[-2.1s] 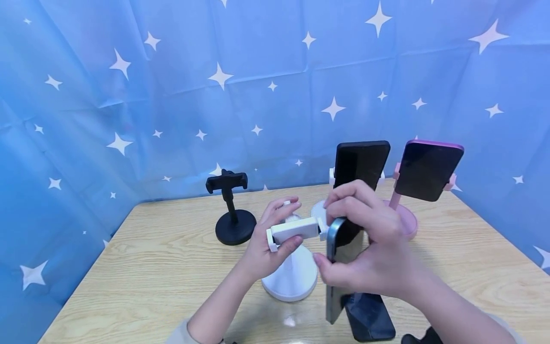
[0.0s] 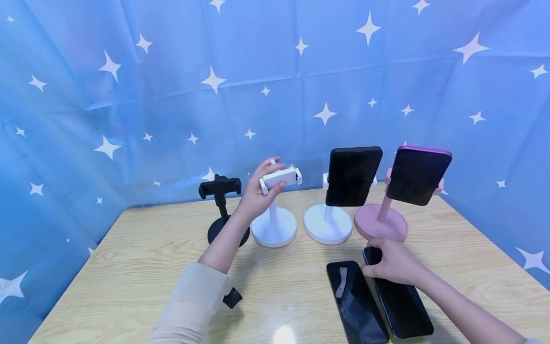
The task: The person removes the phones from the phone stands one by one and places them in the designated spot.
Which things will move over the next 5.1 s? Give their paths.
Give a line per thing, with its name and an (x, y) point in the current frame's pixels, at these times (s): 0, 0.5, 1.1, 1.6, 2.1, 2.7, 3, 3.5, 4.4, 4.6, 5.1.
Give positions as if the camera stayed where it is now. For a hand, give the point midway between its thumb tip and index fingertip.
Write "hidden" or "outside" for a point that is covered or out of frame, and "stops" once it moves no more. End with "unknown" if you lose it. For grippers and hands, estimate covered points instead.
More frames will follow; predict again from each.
left hand: (291, 174) (288, 173) (287, 175) (287, 175) (287, 175) (287, 173) (287, 173) (286, 173) (299, 204) (323, 208) (337, 179)
right hand: (372, 263) (373, 263) (373, 266) (369, 267) (369, 267) (369, 265) (369, 265) (370, 265) (373, 255) (372, 223) (372, 185)

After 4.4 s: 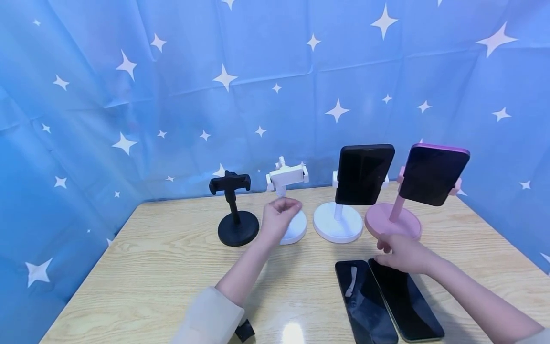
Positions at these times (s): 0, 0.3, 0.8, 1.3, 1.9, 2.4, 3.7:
phone in black case: (363, 175) (363, 175) (365, 175) (369, 181) (365, 185) (364, 186) (327, 233)
white phone stand: (339, 204) (339, 204) (340, 207) (339, 208) (337, 210) (333, 217) (296, 260)
left hand: (308, 202) (333, 206) (348, 178) (350, 183) (346, 187) (342, 191) (303, 239)
right hand: (383, 255) (384, 224) (384, 184) (387, 192) (385, 196) (382, 196) (347, 248)

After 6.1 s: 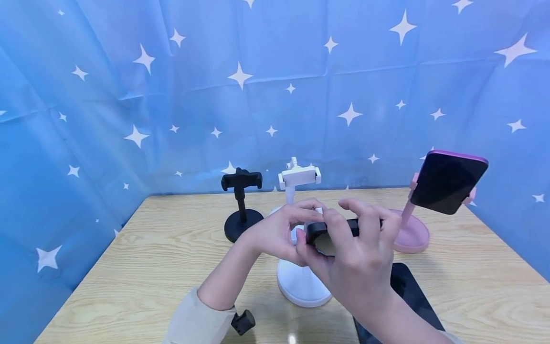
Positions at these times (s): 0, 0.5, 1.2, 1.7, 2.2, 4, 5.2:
phone in black case: (339, 237) (339, 236) (337, 242) (336, 247) (333, 262) hidden (458, 302)
white phone stand: (305, 261) (306, 262) (305, 262) (306, 262) (306, 264) (313, 258) (351, 208)
left hand: (331, 242) (329, 246) (331, 258) (327, 256) (330, 253) (343, 233) (387, 185)
right hand: (321, 221) (319, 223) (318, 231) (314, 233) (319, 242) unknown

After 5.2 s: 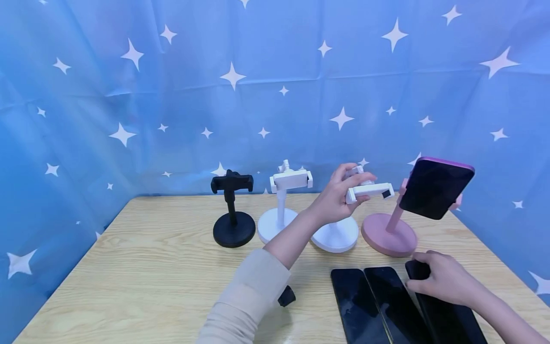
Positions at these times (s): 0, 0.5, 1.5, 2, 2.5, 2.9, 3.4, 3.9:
phone in black case: (445, 306) (447, 306) (438, 304) (438, 305) (438, 305) (438, 304) (434, 301) (434, 301)
left hand: (378, 190) (371, 184) (371, 183) (370, 184) (369, 184) (362, 182) (367, 218) (406, 202)
right hand: (415, 271) (416, 271) (405, 270) (408, 269) (408, 269) (408, 269) (418, 264) (455, 205)

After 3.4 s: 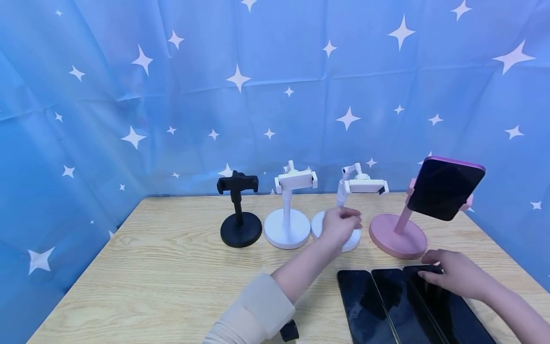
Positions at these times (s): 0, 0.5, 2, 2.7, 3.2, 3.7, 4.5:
phone with purple edge: (445, 188) (445, 188) (448, 199) (458, 193) (435, 199) (380, 208) (333, 230)
pink phone stand: (405, 217) (405, 217) (405, 218) (407, 217) (388, 239) (338, 251) (296, 263)
left hand: (374, 218) (414, 202) (424, 195) (427, 188) (404, 198) (355, 211) (311, 236)
right hand: (427, 267) (466, 206) (467, 215) (473, 206) (457, 219) (399, 226) (350, 242)

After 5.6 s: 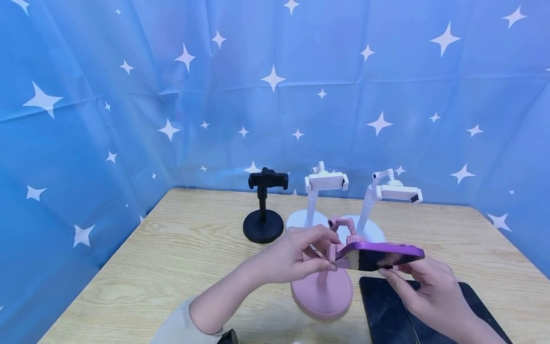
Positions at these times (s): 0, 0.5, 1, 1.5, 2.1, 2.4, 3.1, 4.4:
phone with purple edge: (376, 256) (378, 256) (375, 253) (378, 250) (377, 249) (377, 244) (377, 241) (372, 252)
left hand: (343, 257) (357, 238) (369, 255) (363, 256) (358, 256) (353, 260) (350, 265) (357, 267)

